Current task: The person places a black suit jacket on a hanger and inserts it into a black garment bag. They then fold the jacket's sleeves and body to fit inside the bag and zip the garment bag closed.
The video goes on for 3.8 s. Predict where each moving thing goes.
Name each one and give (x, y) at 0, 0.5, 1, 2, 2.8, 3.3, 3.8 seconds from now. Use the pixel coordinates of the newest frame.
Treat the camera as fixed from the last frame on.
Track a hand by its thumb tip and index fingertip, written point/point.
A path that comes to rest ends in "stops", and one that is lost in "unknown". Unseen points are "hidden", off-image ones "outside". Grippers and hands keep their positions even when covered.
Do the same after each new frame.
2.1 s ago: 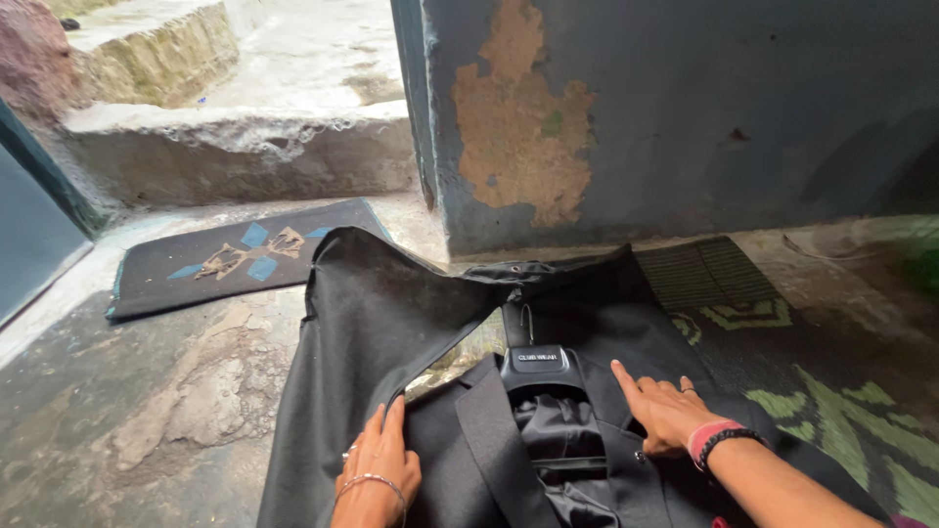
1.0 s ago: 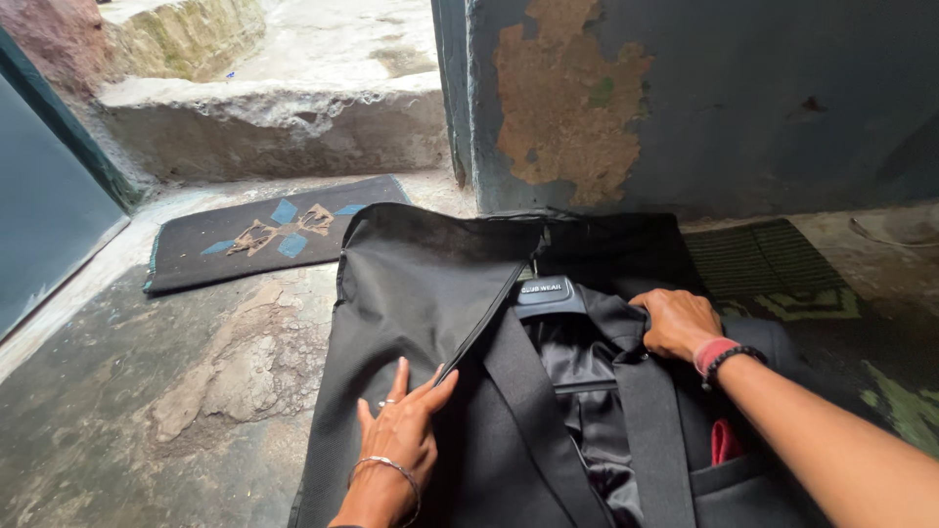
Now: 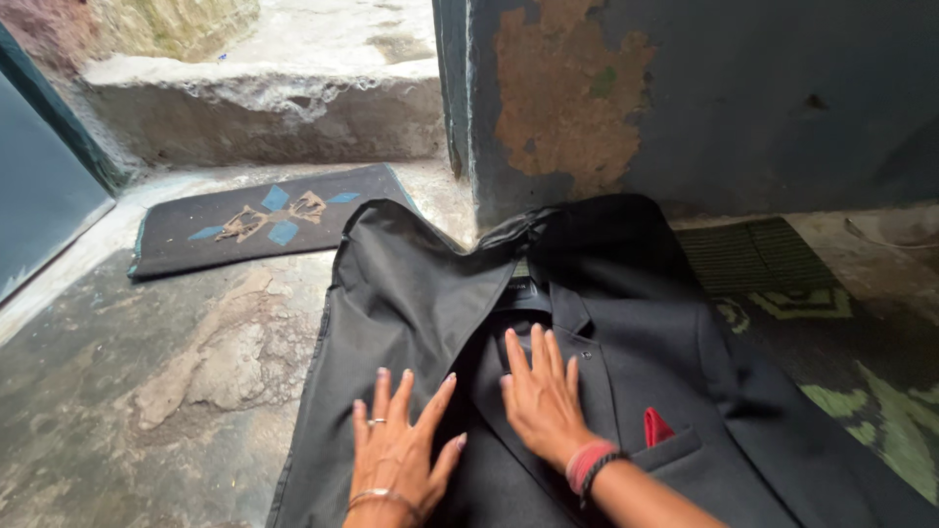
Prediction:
black suit jacket with red pocket square: (638, 418) (638, 483) (640, 494) (636, 410) (653, 441) (612, 417) (591, 405)
black garment bag: (462, 315) (450, 334) (444, 343) (490, 321) (509, 330) (499, 327) (470, 325)
black plastic hanger: (522, 295) (522, 295) (522, 295) (522, 295) (539, 313) (510, 313) (507, 311)
left hand: (459, 442)/(452, 373) outside outside (724, 453)/(655, 423) (744, 445)/(696, 407) (690, 431)/(644, 389) (689, 437)/(650, 400)
right hand: (501, 385)/(518, 328) outside/(457, 473) outside (760, 479)/(773, 454) (797, 476)/(799, 469) (764, 433)/(756, 410) (650, 431)/(657, 393)

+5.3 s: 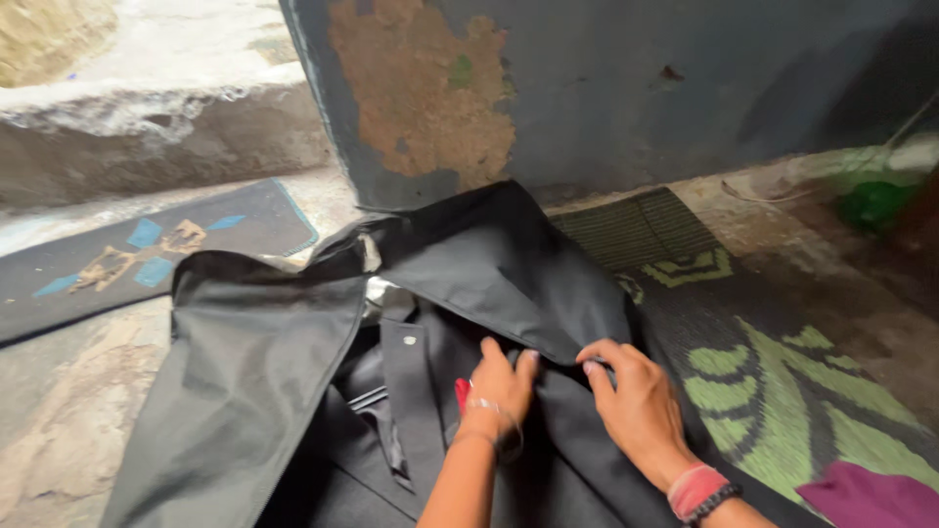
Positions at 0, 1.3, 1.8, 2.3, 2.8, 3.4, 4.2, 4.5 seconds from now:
black suit jacket with red pocket square: (448, 433) (484, 434) (499, 435) (503, 514) outside outside outside outside
black garment bag: (359, 330) (341, 359) (354, 356) (351, 404) (351, 404) (351, 404) (351, 404) (344, 381)
left hand: (533, 352)/(498, 350) (289, 477)/(296, 418) (346, 524)/(338, 450) outside/(348, 515) outside outside outside outside/(288, 454)
right hand: (587, 366)/(587, 354) (367, 380)/(372, 376) (391, 400)/(380, 366) outside/(459, 452) outside outside outside (357, 511)/(373, 473)

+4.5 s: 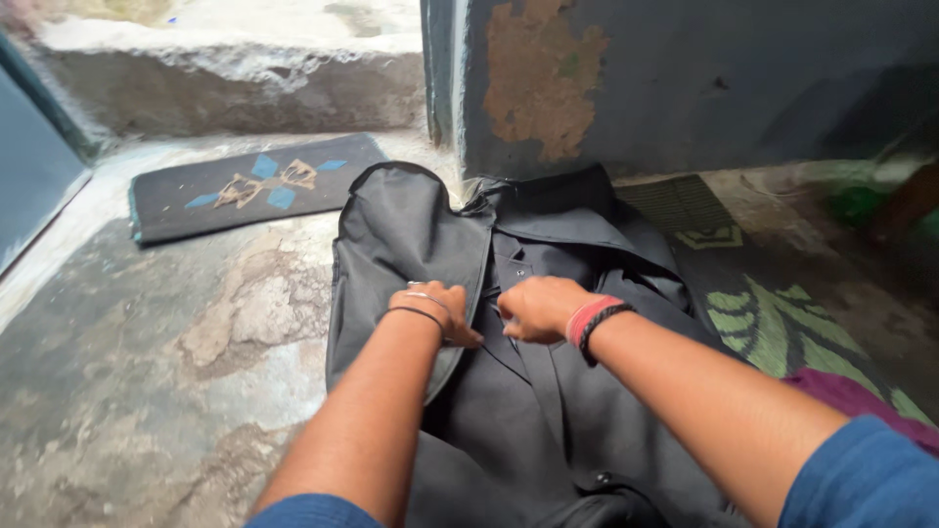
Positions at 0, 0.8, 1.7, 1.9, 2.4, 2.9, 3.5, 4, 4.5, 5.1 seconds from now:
black suit jacket with red pocket square: (587, 403) (535, 291) (511, 262) (512, 251) (497, 260) (497, 275) (503, 265) (518, 269) (533, 267) (534, 279)
black garment bag: (462, 279) (466, 242) (470, 252) (471, 248) (471, 223) (463, 236) (470, 236) (472, 234) (486, 215) (468, 226)
black plastic hanger: hidden hidden (475, 227) (475, 220) (451, 231) (454, 250) (470, 231) (477, 229) (477, 233) (475, 243)
left hand: (479, 347)/(454, 303) (472, 268)/(442, 236) (458, 254)/(450, 247) (467, 265)/(463, 235) (422, 201)/(413, 180) (395, 239)/(394, 218) (332, 277)/(305, 275) (318, 291)/(310, 292) (480, 135)/(474, 119) (456, 165)/(448, 148)
right hand: (508, 334)/(510, 320) (509, 236)/(507, 232) (483, 224)/(493, 211) (482, 227)/(486, 197) (455, 256)/(444, 239) (406, 256)/(428, 259) (424, 238)/(429, 233) (448, 237)/(453, 243) (443, 247)/(459, 246) (458, 278)/(459, 270)

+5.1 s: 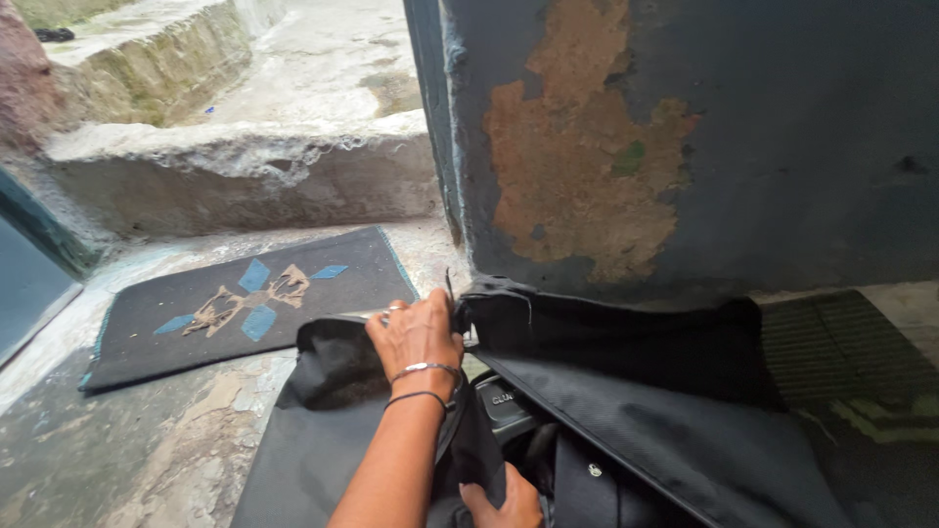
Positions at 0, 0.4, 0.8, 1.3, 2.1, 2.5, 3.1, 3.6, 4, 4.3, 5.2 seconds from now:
black suit jacket with red pocket square: (594, 491) (601, 490) (601, 481) (581, 479) (559, 494) outside outside outside outside outside outside
black garment bag: (491, 389) (507, 380) (508, 379) (497, 386) (486, 403) (483, 436) (461, 493) (436, 451) (410, 457) (410, 465) (400, 494)
black plastic hanger: (506, 403) (517, 410) (521, 407) (496, 381) (493, 379) (488, 395) stops
left hand: (456, 334)/(443, 308) (461, 312)/(479, 296) (472, 299)/(473, 316) (423, 356)/(417, 349) (371, 498)/(345, 453) outside/(311, 515) outside outside outside outside outside
right hand: (471, 488)/(477, 464) (478, 504)/(474, 474) (481, 501)/(482, 458) (450, 458)/(460, 425) (447, 431)/(447, 428) (445, 467)/(487, 417) outside/(462, 527) outside outside outside outside

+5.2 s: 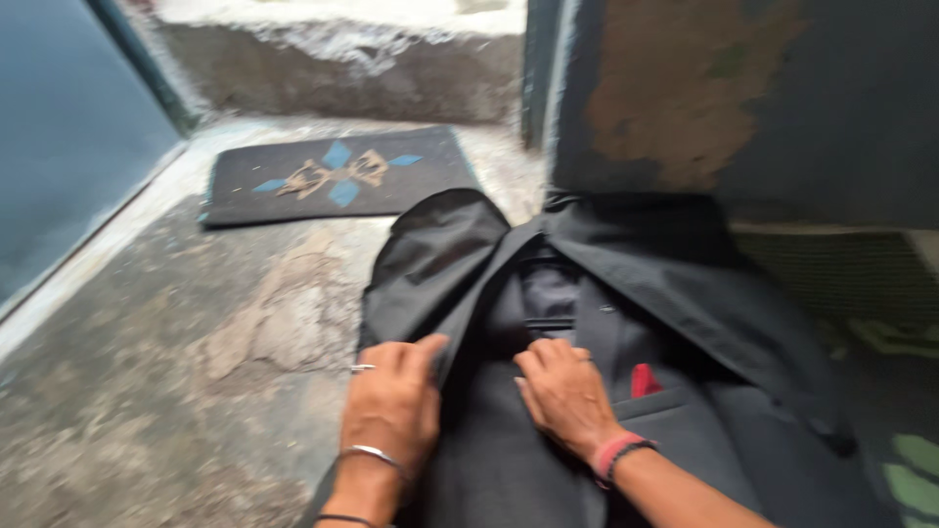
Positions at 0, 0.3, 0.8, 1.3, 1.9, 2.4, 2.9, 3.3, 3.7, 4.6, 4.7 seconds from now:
black suit jacket with red pocket square: (616, 425) (613, 416) (623, 358) (592, 336) (580, 341) (597, 330) (618, 374) (648, 420) outside outside outside
black garment bag: (506, 293) (541, 276) (588, 260) (618, 249) (574, 254) (561, 252) (544, 267) (542, 282) (530, 300) (530, 346) (538, 350)
black plastic hanger: (546, 257) (546, 257) (546, 257) (564, 239) (576, 257) stops
left hand: (427, 379)/(438, 340) (696, 425)/(709, 380) (811, 381)/(786, 355) (746, 378)/(731, 350) (569, 320)/(570, 298) (527, 271)/(524, 244) (528, 336)/(521, 295) (531, 426)/(520, 340) (550, 443)/(531, 357) (410, 511)/(411, 429) outside/(354, 484)
right hand: (520, 383)/(521, 359) (750, 364)/(778, 318) (810, 366)/(805, 362) (792, 392)/(802, 375) (587, 334)/(591, 301) (510, 324)/(514, 291) (527, 329)/(542, 294) (545, 413)/(561, 350) outside/(575, 436) outside/(566, 524) outside

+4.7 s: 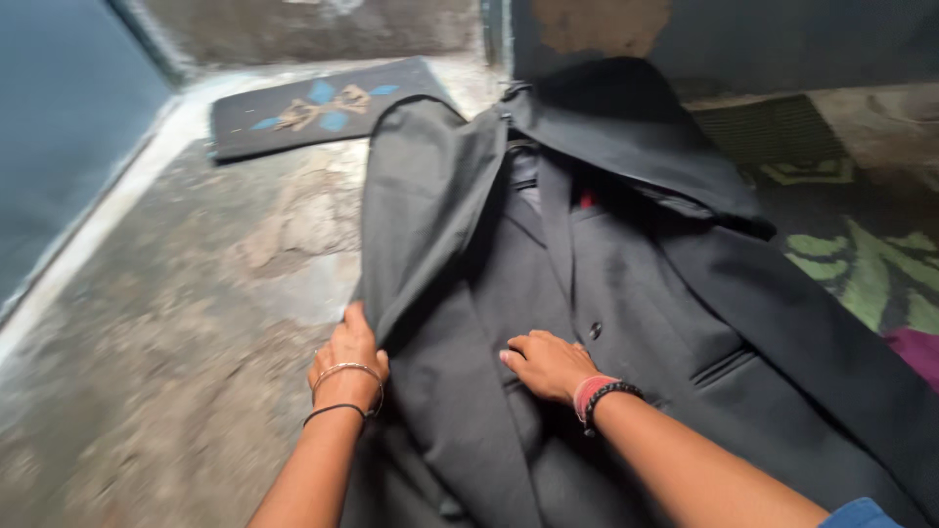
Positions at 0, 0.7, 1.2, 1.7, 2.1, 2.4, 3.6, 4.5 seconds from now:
black suit jacket with red pocket square: (616, 352) (590, 355) (610, 366) (622, 364) (621, 369) (619, 367) (662, 389) (653, 376)
black garment bag: (477, 198) (427, 235) (440, 243) (445, 243) (442, 240) (437, 245) (458, 289) (446, 269)
left hand: (381, 352)/(354, 308) (328, 453)/(296, 429) (371, 440)/(321, 418) (433, 456)/(430, 431) (457, 458)/(467, 386) (471, 465)/(457, 387) outside outside/(462, 517)
right hand: (502, 359)/(510, 341) (495, 375)/(520, 379) (519, 413)/(512, 413) (591, 361)/(615, 322) (523, 506)/(523, 394) (552, 419)/(535, 375) (483, 445)/(509, 409) (482, 489)/(480, 450)

